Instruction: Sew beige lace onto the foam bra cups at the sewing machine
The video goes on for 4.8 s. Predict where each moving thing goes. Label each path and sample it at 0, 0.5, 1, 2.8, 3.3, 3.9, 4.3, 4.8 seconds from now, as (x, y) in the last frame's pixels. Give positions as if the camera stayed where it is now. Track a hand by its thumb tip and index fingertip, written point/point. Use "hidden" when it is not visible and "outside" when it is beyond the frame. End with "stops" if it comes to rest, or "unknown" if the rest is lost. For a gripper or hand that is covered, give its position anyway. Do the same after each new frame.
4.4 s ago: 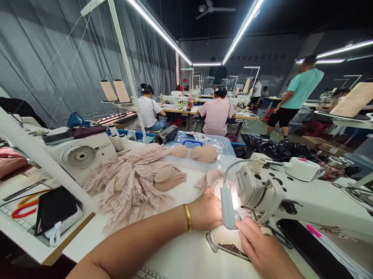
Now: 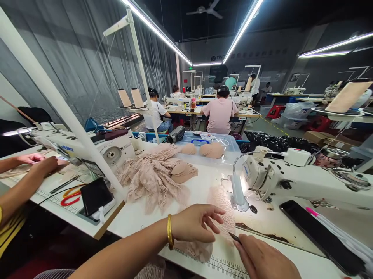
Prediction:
dark metal scissors: (274, 234) (301, 242) stops
beige lace piece: (207, 240) (212, 237) (217, 247) (218, 241) (224, 230) (215, 203) (220, 202) (212, 194)
beige foam bra cup: hidden hidden hidden (202, 174) (226, 246) (216, 209) (225, 218) hidden
left hand: (211, 241)/(223, 213) (212, 220)/(214, 222) (234, 230)/(225, 219) (198, 170)/(194, 171) (233, 263)/(227, 227) (207, 206)/(208, 207) (217, 204)/(217, 206) (234, 214)/(229, 218)

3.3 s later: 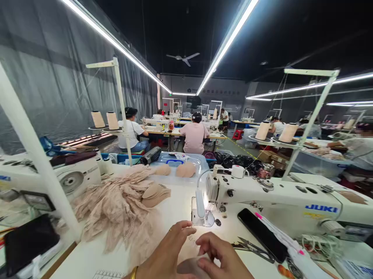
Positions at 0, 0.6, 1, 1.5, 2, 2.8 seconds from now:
beige lace piece: (191, 250) (187, 225) (193, 224) (185, 216) (186, 216) (190, 203)
beige foam bra cup: (192, 267) (187, 230) (196, 240) hidden hidden hidden
left hand: outside/(194, 246) (179, 230)/(179, 230) (190, 226)/(190, 228) (205, 234)/(200, 239) (207, 235)/(202, 241) (205, 227)/(200, 225)
right hand: (198, 263)/(196, 247) (195, 229)/(192, 226) (212, 232)/(209, 244) (218, 236)/(208, 233) (217, 235)/(211, 236) (215, 230)/(207, 226)

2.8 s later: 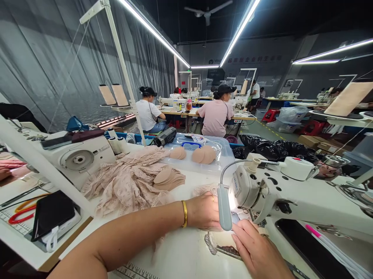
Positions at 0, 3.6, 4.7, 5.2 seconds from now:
beige lace piece: (205, 194) outside (242, 259) (239, 259)
beige foam bra cup: hidden (231, 269) (236, 242) (236, 239)
left hand: (222, 225)/(216, 221) outside outside/(231, 275) (222, 259)/(219, 254)
right hand: (237, 234)/(226, 225) (236, 265)/(226, 249) (249, 236)/(230, 224) (248, 237)/(231, 225)

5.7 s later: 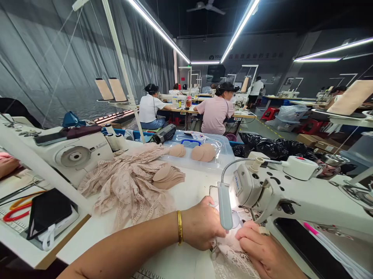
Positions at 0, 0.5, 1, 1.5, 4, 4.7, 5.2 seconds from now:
beige lace piece: (232, 254) (232, 246) (232, 239) (226, 221) (225, 216) (220, 217) (210, 201)
beige foam bra cup: (228, 231) (223, 211) (225, 207) (227, 226) (225, 218) (218, 210) (215, 199)
left hand: (211, 238)/(212, 236) (211, 226)/(213, 226) (211, 229)/(214, 227) (216, 259)/(216, 230) (213, 227)/(217, 226) (218, 232)/(213, 232) (223, 244)/(216, 239)
right hand: (247, 241)/(247, 258) (251, 230)/(240, 222) (251, 230)/(240, 220) (245, 232)/(231, 225) (247, 229)/(246, 224) (243, 239)/(237, 236) (239, 240)/(230, 237)

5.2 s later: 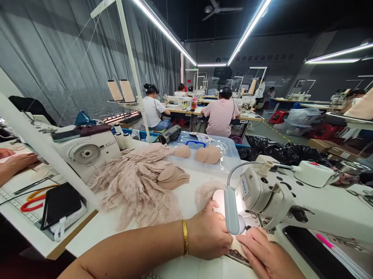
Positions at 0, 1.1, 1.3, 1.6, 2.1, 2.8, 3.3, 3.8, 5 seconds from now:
beige lace piece: (214, 203) (209, 194) stops
beige foam bra cup: (220, 201) (219, 192) stops
beige lace piece: hidden (162, 236) (162, 238) (159, 236) (176, 255) (190, 270) (193, 258) (195, 248) (207, 224)
beige foam bra cup: hidden hidden hidden hidden hidden hidden (170, 180) (184, 187) (208, 222)
left hand: (228, 248)/(220, 243) (159, 220)/(157, 221) (161, 226)/(158, 218) (151, 218)/(150, 218) (182, 241)/(179, 216) (192, 241)/(187, 234) (177, 186)/(177, 177) (176, 178)/(178, 179) (197, 232)/(191, 234)

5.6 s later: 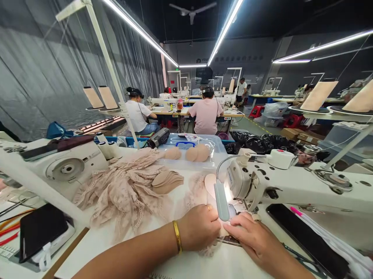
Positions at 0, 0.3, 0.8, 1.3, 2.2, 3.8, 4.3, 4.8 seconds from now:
beige lace piece: (213, 239) (215, 241) (217, 243) (218, 235) (222, 226) (207, 269) (208, 276) (216, 275)
beige foam bra cup: (224, 229) (225, 229) (226, 229) (226, 225) (222, 223) outside outside (228, 262)
left hand: (216, 229)/(210, 231) (221, 231)/(214, 231) (222, 230)/(217, 229) (224, 227)/(220, 227) (220, 213)/(216, 213) (198, 243)/(207, 246) (205, 252)/(209, 242) outside
right hand: (239, 232)/(222, 225) (242, 235)/(224, 228) (241, 232)/(227, 228) (236, 228)/(223, 218) (237, 225)/(226, 217) unknown

